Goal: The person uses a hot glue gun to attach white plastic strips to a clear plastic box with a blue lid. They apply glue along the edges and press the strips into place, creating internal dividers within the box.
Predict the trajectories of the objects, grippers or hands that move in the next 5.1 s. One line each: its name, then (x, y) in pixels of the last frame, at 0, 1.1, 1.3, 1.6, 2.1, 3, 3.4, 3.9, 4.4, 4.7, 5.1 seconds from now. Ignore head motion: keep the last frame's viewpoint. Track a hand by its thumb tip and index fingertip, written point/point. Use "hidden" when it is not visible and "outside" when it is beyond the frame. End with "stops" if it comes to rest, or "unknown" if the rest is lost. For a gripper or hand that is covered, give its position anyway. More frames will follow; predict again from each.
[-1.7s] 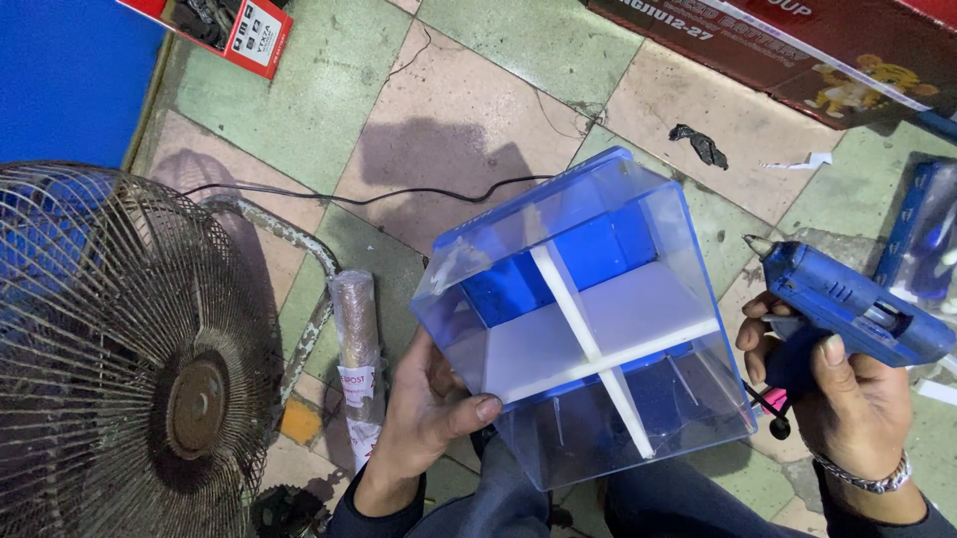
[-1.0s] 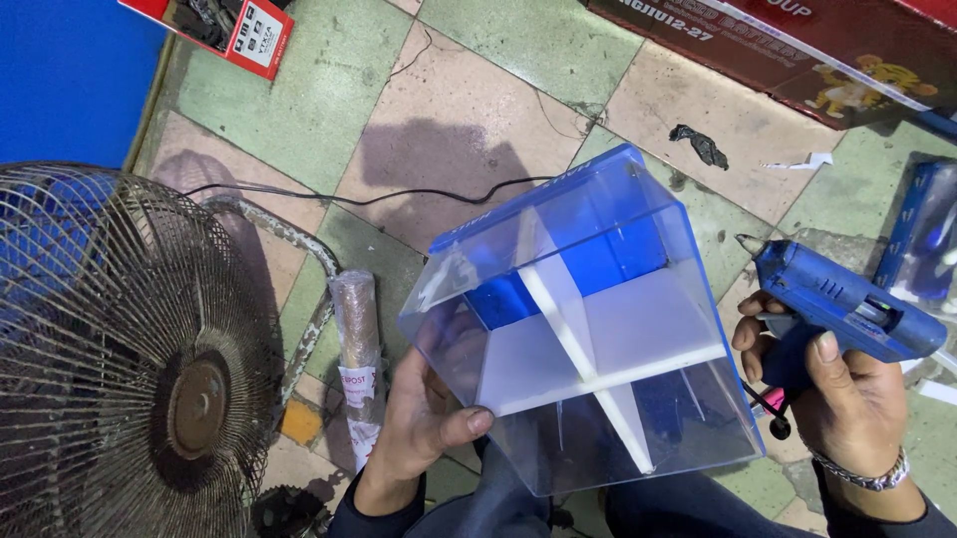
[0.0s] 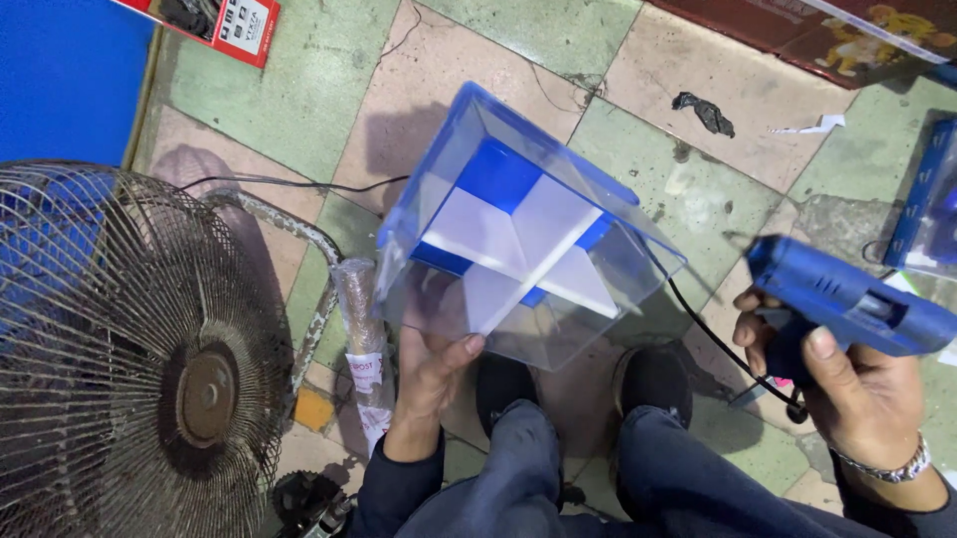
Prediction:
clear plastic box with blue lid and white dividers: (520, 232) (574, 201) (612, 227) (590, 234) (567, 204) (579, 241) (581, 240) (582, 224) stops
blue hot glue gun: (837, 296) (784, 217) (821, 197) (806, 200) (763, 301) (694, 217) (691, 215) stops
left hand: (481, 347)/(425, 250) (540, 363)/(540, 256) (512, 358)/(493, 258) (517, 345)/(472, 244) (499, 331)/(452, 248) (539, 302)/(534, 285) (547, 299)/(527, 306) (588, 198)/(567, 211) (585, 194)/(570, 211) (585, 196)/(568, 208) (596, 186)/(564, 194)
right hand: (805, 332)/(784, 273) (706, 289)/(727, 230) (737, 284)/(768, 215) (756, 268)/(767, 211) (736, 335)/(725, 301) (641, 236)/(663, 227) (641, 235)/(660, 226) (635, 239)/(655, 228) stops

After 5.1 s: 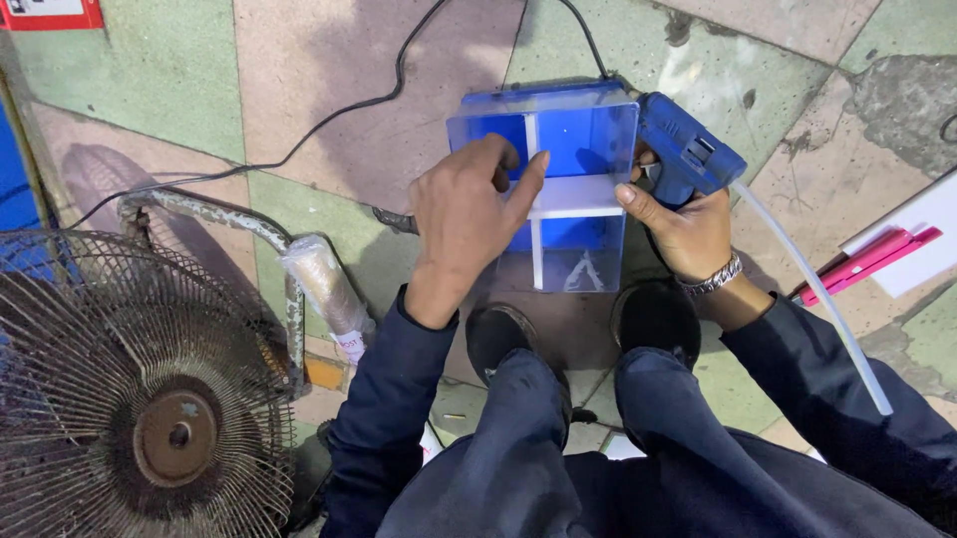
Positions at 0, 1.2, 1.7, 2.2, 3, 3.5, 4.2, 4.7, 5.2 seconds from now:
clear plastic box with blue lid and white dividers: (544, 187) (545, 198) (528, 196) (491, 235) (484, 230) stops
blue hot glue gun: (688, 148) (867, 61) (777, 84) (701, 103) (570, 224) (572, 222) (555, 237) (554, 231) (554, 228)
left hand: (545, 161)/(506, 174) (472, 178)/(446, 157) (446, 213)/(447, 211) (456, 230)/(438, 240) (456, 199)/(451, 220) stops
right hand: (617, 189)/(643, 164) (828, 90)/(828, 24) unknown

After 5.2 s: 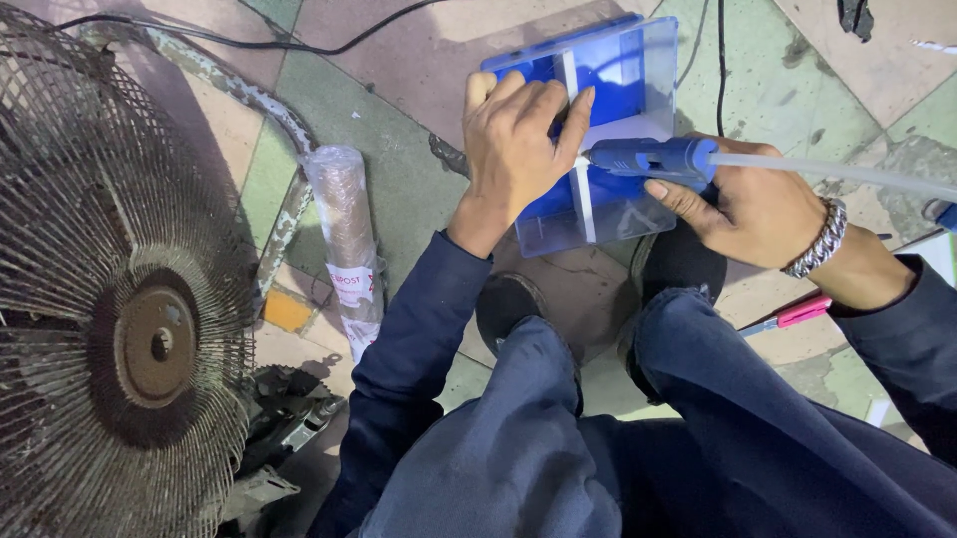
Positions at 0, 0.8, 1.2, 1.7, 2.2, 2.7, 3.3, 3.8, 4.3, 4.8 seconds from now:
blue hot glue gun: (653, 161) (660, 162) (659, 161) (666, 160) (667, 161) (695, 157) (730, 126) (738, 108) (780, 91) (822, 75)
left hand: (585, 87)/(562, 112) (588, 86)/(566, 113) (589, 88)/(567, 112) (590, 86)/(566, 113) (589, 87)/(567, 114) (584, 89)/(564, 112) (519, 122)/(468, 97) (576, 145)/(454, 76) (517, 174)/(462, 121) (507, 164)/(476, 129)
right hand: (658, 194)/(681, 185) (664, 195)/(689, 191) (664, 195)/(685, 186) (671, 195)/(687, 186) (672, 197)/(698, 192) (690, 192)/(707, 189) (707, 166)/(710, 164) (691, 158)/(694, 139) (899, 57)/(852, 68) (784, 104)/(784, 80)

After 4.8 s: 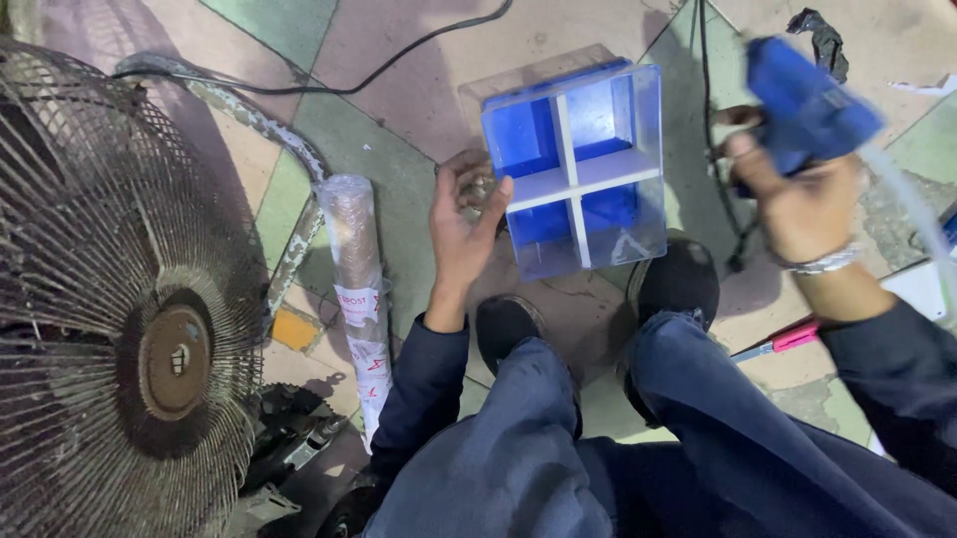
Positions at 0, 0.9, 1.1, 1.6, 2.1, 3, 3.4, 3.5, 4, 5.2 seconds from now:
blue hot glue gun: (804, 112) (721, 102) (719, 103) (716, 103) (716, 104) (712, 105) stops
left hand: (510, 188)/(481, 154) (581, 133)/(559, 154) (580, 131)/(560, 159) (579, 126)/(560, 160) (578, 127)/(560, 162) (578, 126)/(558, 159) (599, 123)/(556, 153) (599, 129)/(557, 155) (585, 130)/(556, 163) (583, 131)/(556, 165)
right hand: (770, 138)/(770, 115) (645, 137)/(673, 123) (645, 138)/(671, 125) (645, 133)/(670, 123) (649, 132)/(671, 125) (645, 135)/(666, 122) stops

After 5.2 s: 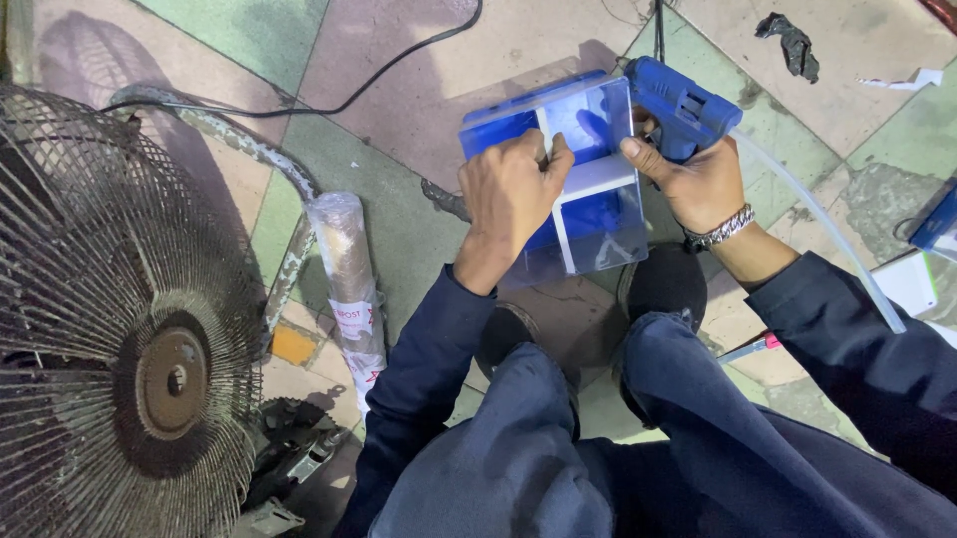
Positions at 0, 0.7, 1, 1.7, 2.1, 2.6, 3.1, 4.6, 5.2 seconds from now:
blue hot glue gun: (682, 108) (681, 108) (681, 107) (680, 107) (682, 107) (680, 106) (682, 108) (698, 107) (728, 100)
left hand: (558, 140)/(535, 174) (556, 141)/(533, 174) (555, 138)/(533, 175) (555, 140)/(534, 174) (554, 141)/(533, 176) (555, 142)/(534, 173) (557, 141)/(535, 173) (501, 176)/(477, 164) (495, 221)/(436, 135)
right hand: (617, 138)/(643, 129) (618, 138)/(642, 130) (620, 137)/(642, 126) (623, 137)/(645, 129) (622, 137)/(646, 132) (618, 140)/(642, 132) (619, 142)/(644, 132) (623, 136)/(649, 126) (668, 128)/(674, 101)

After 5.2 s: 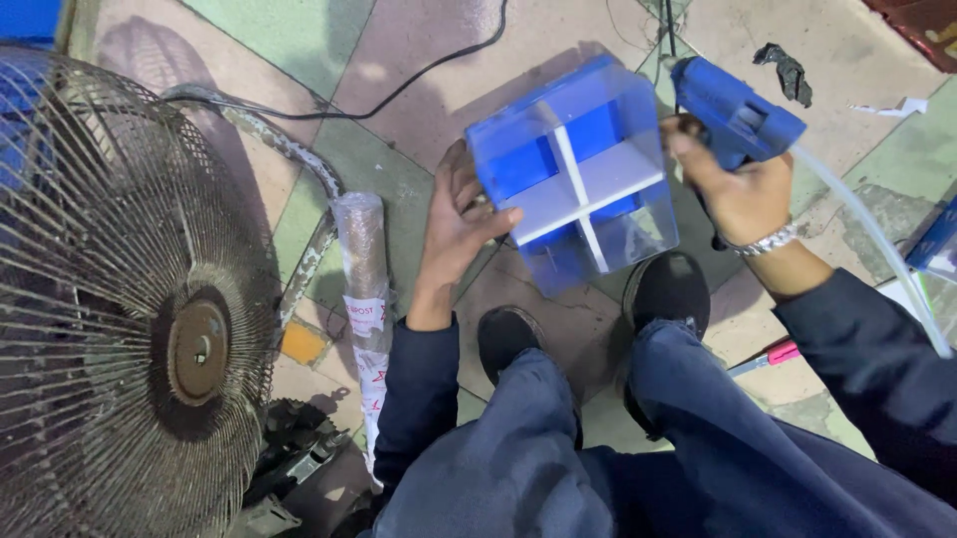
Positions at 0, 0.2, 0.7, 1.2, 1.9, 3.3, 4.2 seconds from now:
clear plastic box with blue lid and white dividers: (571, 175) (546, 174) (534, 149) (531, 141) (547, 155) (563, 177) (550, 171)
blue hot glue gun: (736, 115) (792, 129) (741, 194) (692, 224) (689, 205) (690, 216) (689, 221)
left hand: (517, 219)/(466, 142) (490, 215)/(433, 141) (491, 246)/(400, 139) (507, 261)/(412, 176) (527, 273)/(413, 190) (544, 282)/(418, 207) (534, 287)/(403, 206)
right hand: (681, 138)/(687, 116) (747, 162)/(738, 97) (721, 228)/(691, 207) (679, 260)/(670, 268) (664, 216)/(654, 275) (663, 232)/(664, 291) (669, 237)/(678, 305)

